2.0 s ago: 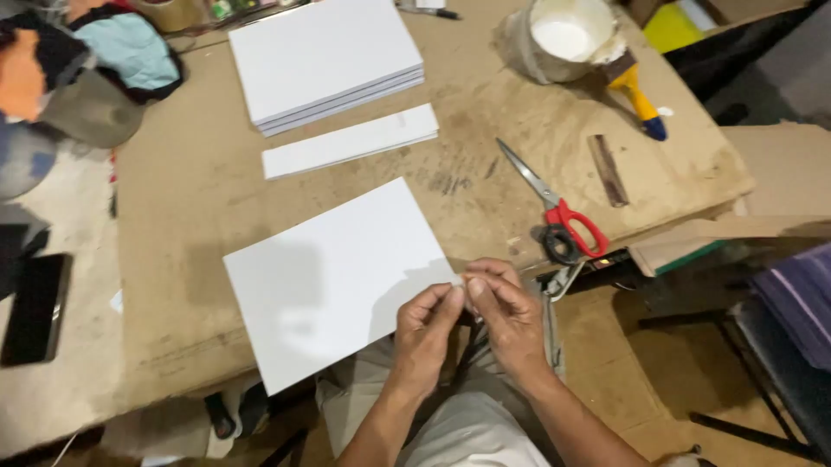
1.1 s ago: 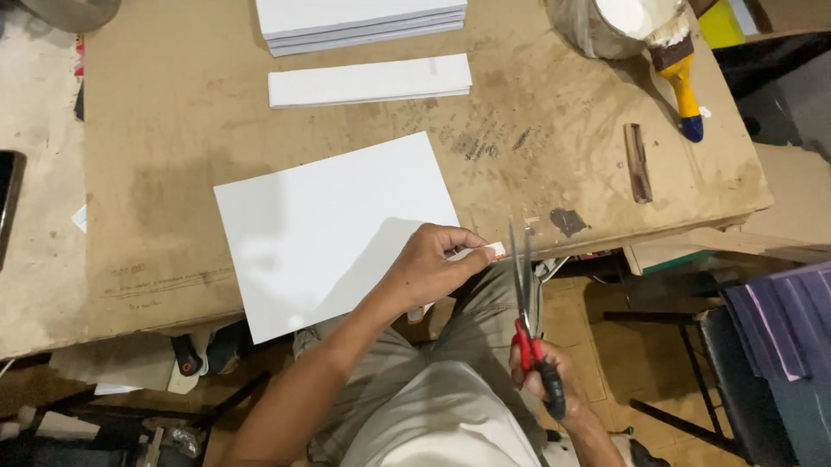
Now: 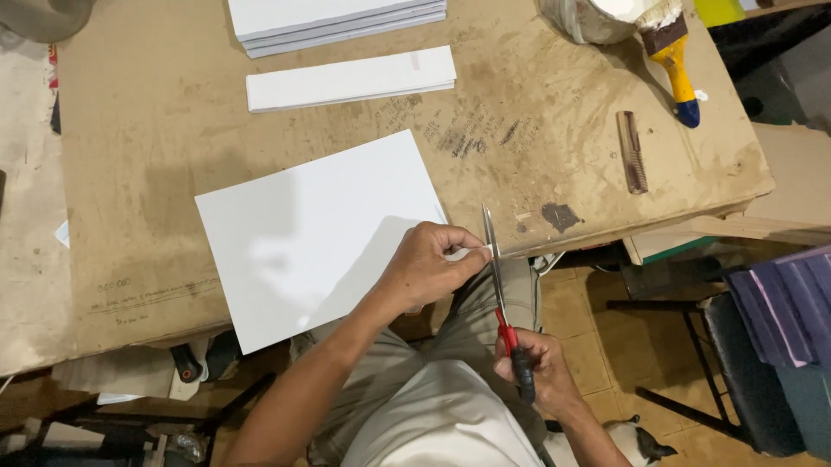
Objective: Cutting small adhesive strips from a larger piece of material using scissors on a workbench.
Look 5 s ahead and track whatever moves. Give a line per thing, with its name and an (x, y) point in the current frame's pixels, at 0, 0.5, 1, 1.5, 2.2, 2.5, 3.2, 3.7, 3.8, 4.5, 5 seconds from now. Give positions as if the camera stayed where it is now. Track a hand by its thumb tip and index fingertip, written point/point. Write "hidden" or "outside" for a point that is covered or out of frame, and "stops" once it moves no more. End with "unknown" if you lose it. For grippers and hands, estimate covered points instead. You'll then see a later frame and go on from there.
red and black handled scissors: (501, 311) (503, 306) (504, 305) (531, 277) (587, 120) stops
long white strip with orange edge: (461, 253) (465, 242) (467, 232) (458, 227) (431, 300) (430, 308) (443, 269) (453, 281) stops
small white and orange snippet: hidden hidden hidden hidden (536, 200) (528, 210) (504, 239) (460, 255) (461, 255) (457, 249) (459, 248)
left hand: (487, 251)/(489, 258) (490, 245)/(494, 249) (488, 236)/(490, 242) (479, 228)/(474, 242) (444, 301)/(437, 287) (427, 307)/(438, 292) (434, 269)/(448, 253) (436, 266)/(455, 266) stops
right hand: (493, 362)/(505, 368) (496, 354)/(508, 365) (496, 350)/(504, 358) (520, 326)/(513, 331) (591, 172)/(606, 163) (570, 194)/(537, 194) (512, 234)/(508, 234) (472, 251)/(470, 250) (470, 252)/(469, 251) (463, 253)/(462, 247) (467, 246)/(460, 248)

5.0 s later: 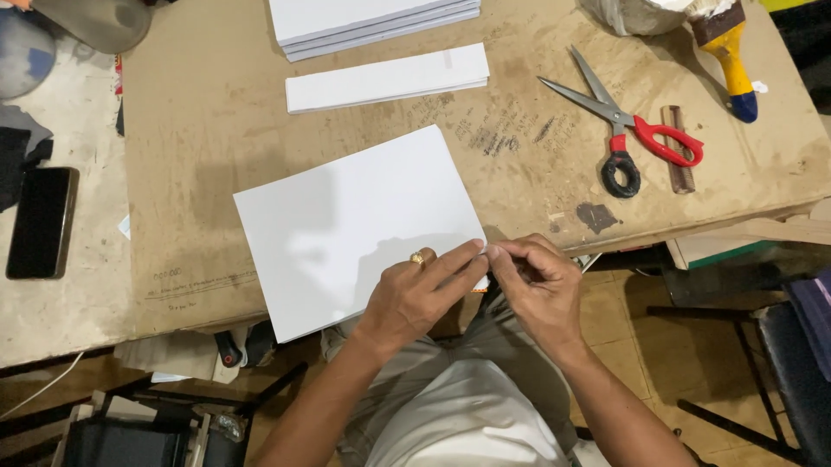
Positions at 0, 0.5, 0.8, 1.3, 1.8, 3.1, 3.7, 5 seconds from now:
red and black handled scissors: (622, 119) (622, 119) (622, 119) (622, 119) (622, 119) (556, 322) (531, 322) (525, 342)
long white strip with orange edge: (479, 284) (480, 281) (477, 281) (482, 286) (456, 280) (470, 251) (478, 265) (472, 268)
small white and orange snippet: (484, 248) (485, 242) (484, 244) (513, 227) (538, 212) stops
left hand: (466, 263)/(483, 262) (468, 258)/(489, 256) (464, 256)/(486, 258) (471, 266)/(489, 265) (454, 283)/(457, 285) (498, 244)/(504, 250) (504, 263)/(511, 262) (501, 267)/(506, 270)
right hand: (493, 247)/(486, 248) (493, 243)/(487, 232) (493, 241)/(482, 236) (492, 253)/(493, 252) (624, 172)/(625, 173) (554, 378)/(548, 374) (530, 377)/(531, 375) (513, 396)/(526, 401)

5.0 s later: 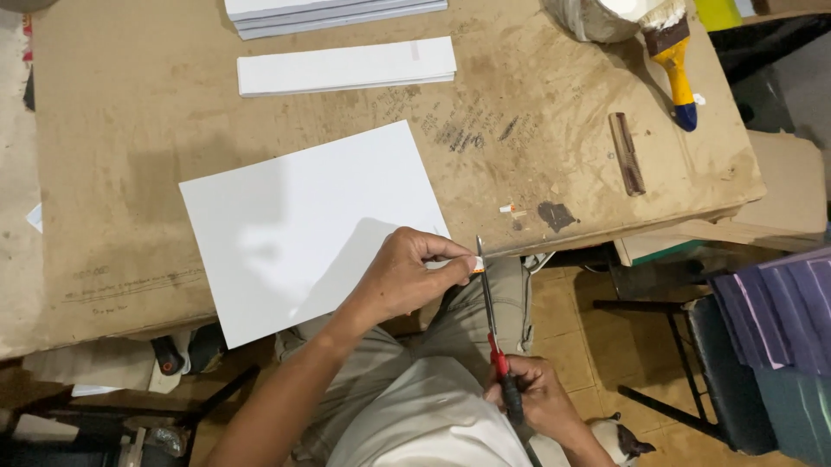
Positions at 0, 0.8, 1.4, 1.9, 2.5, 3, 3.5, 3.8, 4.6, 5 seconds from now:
red and black handled scissors: (493, 337) (494, 334) (491, 335) (486, 330) (491, 326) (495, 324) (497, 324) (500, 320) (505, 294) (501, 286)
long white strip with orange edge: (444, 263) (449, 277) (443, 273) (439, 273) (447, 268) (450, 267) (454, 258) (459, 243) (419, 262) (418, 263)
left hand: (474, 262)/(478, 266) (476, 278)/(481, 286) (475, 271)/(476, 280) (469, 274)/(473, 278) (480, 266)/(481, 275) (483, 264)/(486, 276) (482, 259)/(487, 268) (487, 247)/(491, 255) (488, 227)/(493, 236) (489, 230)/(492, 240)
right hand: (481, 391)/(493, 396) (476, 383)/(489, 387) (488, 393)/(486, 391) (478, 380)/(479, 383) (478, 384)/(484, 383) (478, 380)/(489, 384) (484, 377)/(492, 385) (481, 369)/(496, 380) (506, 342)/(493, 352) (489, 330)/(492, 343)

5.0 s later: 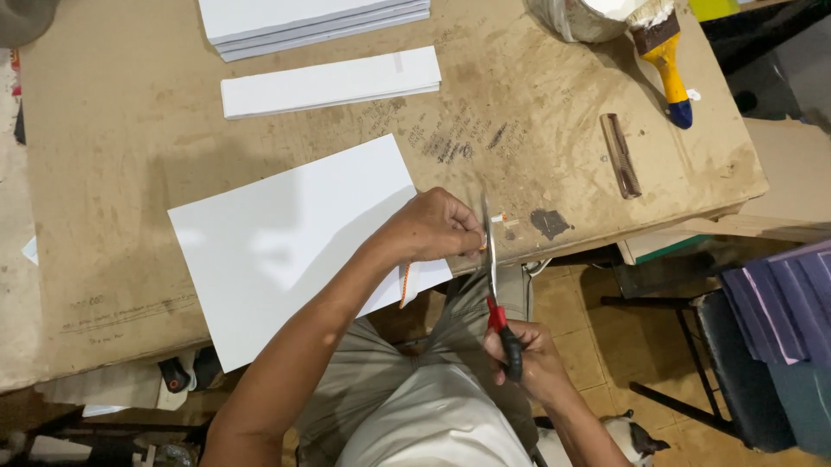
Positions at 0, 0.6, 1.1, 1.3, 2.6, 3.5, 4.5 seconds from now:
red and black handled scissors: (493, 298) (521, 317) (485, 322) (486, 322) (589, 261) (499, 317) (504, 313)
long white strip with orange edge: (408, 279) (427, 255) (440, 263) (439, 263) (470, 272) (450, 265) (457, 254)
left hand: (479, 243)/(481, 252) (449, 242)/(448, 255) (472, 262)/(470, 261) (474, 261)/(473, 263) (493, 272)/(498, 265) (483, 267)/(485, 263) (491, 252)/(492, 252)
right hand: (484, 342)/(488, 354) (519, 374)/(513, 382) (483, 370)/(482, 375) (483, 369)/(480, 377) (524, 284)/(532, 270) (491, 371)/(492, 370) (486, 363)/(497, 371)

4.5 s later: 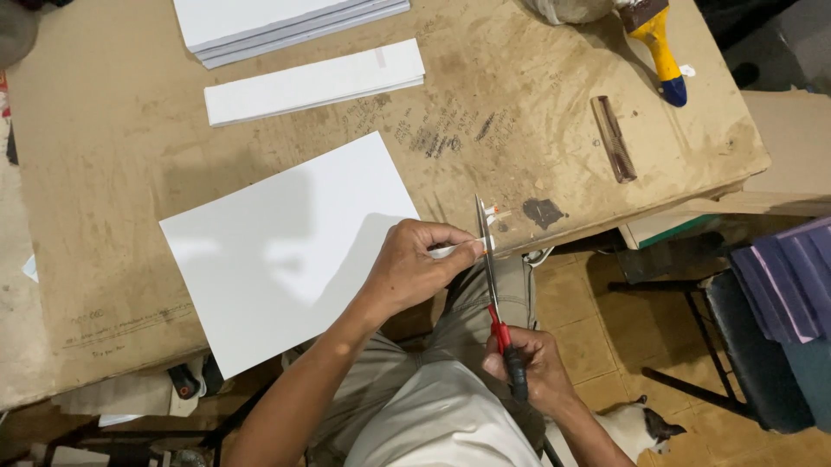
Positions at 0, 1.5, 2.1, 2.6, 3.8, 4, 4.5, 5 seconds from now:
red and black handled scissors: (495, 309) (485, 308) (538, 242) (559, 135) (552, 135) stops
long white strip with orange edge: (447, 250) (443, 241) (408, 258) (399, 349) (423, 288) (429, 288) stops
small white and orange snippet: hidden hidden (475, 231) (475, 231) (431, 264) (434, 263) (430, 269) (428, 273)
left hand: (480, 247)/(482, 247) (471, 246)/(473, 251) (445, 248)/(445, 261) (403, 338)/(411, 338) (408, 291)/(432, 267) (404, 287)/(431, 270) (403, 287)/(433, 273) (407, 287)/(430, 279)
right hand: (483, 358)/(496, 366) (485, 358)/(487, 367) (533, 293)/(543, 272) (576, 183)/(578, 169) (444, 257)/(437, 257) (444, 266)/(439, 260) (443, 266)/(440, 262) (449, 266)/(442, 266)

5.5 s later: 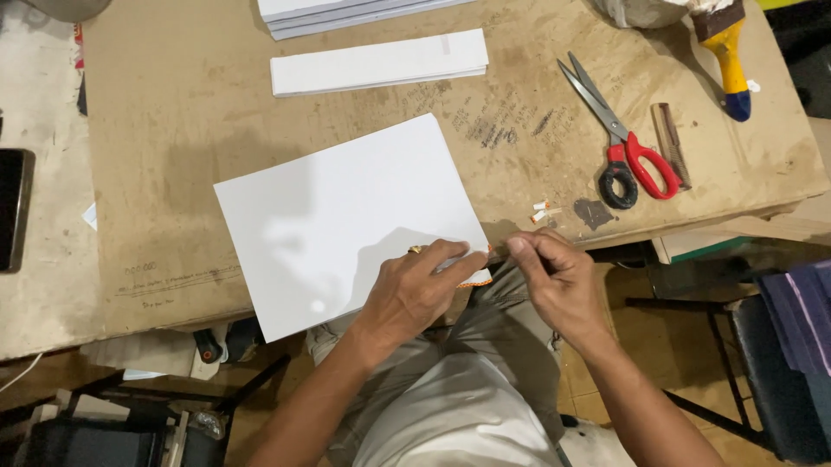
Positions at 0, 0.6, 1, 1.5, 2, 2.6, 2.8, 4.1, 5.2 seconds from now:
red and black handled scissors: (619, 132) (619, 132) (619, 132) (635, 134) (662, 172) (624, 274) (571, 316) (539, 308) (535, 306)
long white strip with orange edge: (476, 278) (478, 279) (468, 285) (508, 270) (540, 248) (494, 236) (493, 241) (491, 250) (491, 248)
small white and orange snippet: (503, 246) (520, 236) (531, 230) (545, 212) stops
left hand: (455, 268)/(481, 262) (455, 265)/(481, 261) (467, 281)/(472, 260) (495, 272)/(491, 273) (525, 246)/(524, 239) (500, 232)/(498, 246) (508, 233)/(512, 243) (528, 246)/(528, 250) (524, 242)/(527, 248)
right hand: (510, 238)/(501, 249) (495, 250)/(491, 244) (542, 226)/(536, 224) (628, 190)/(651, 168) (645, 229)/(671, 216) (581, 323)/(588, 309) (565, 376)/(546, 379) (518, 360)/(527, 372) (511, 357)/(521, 368)

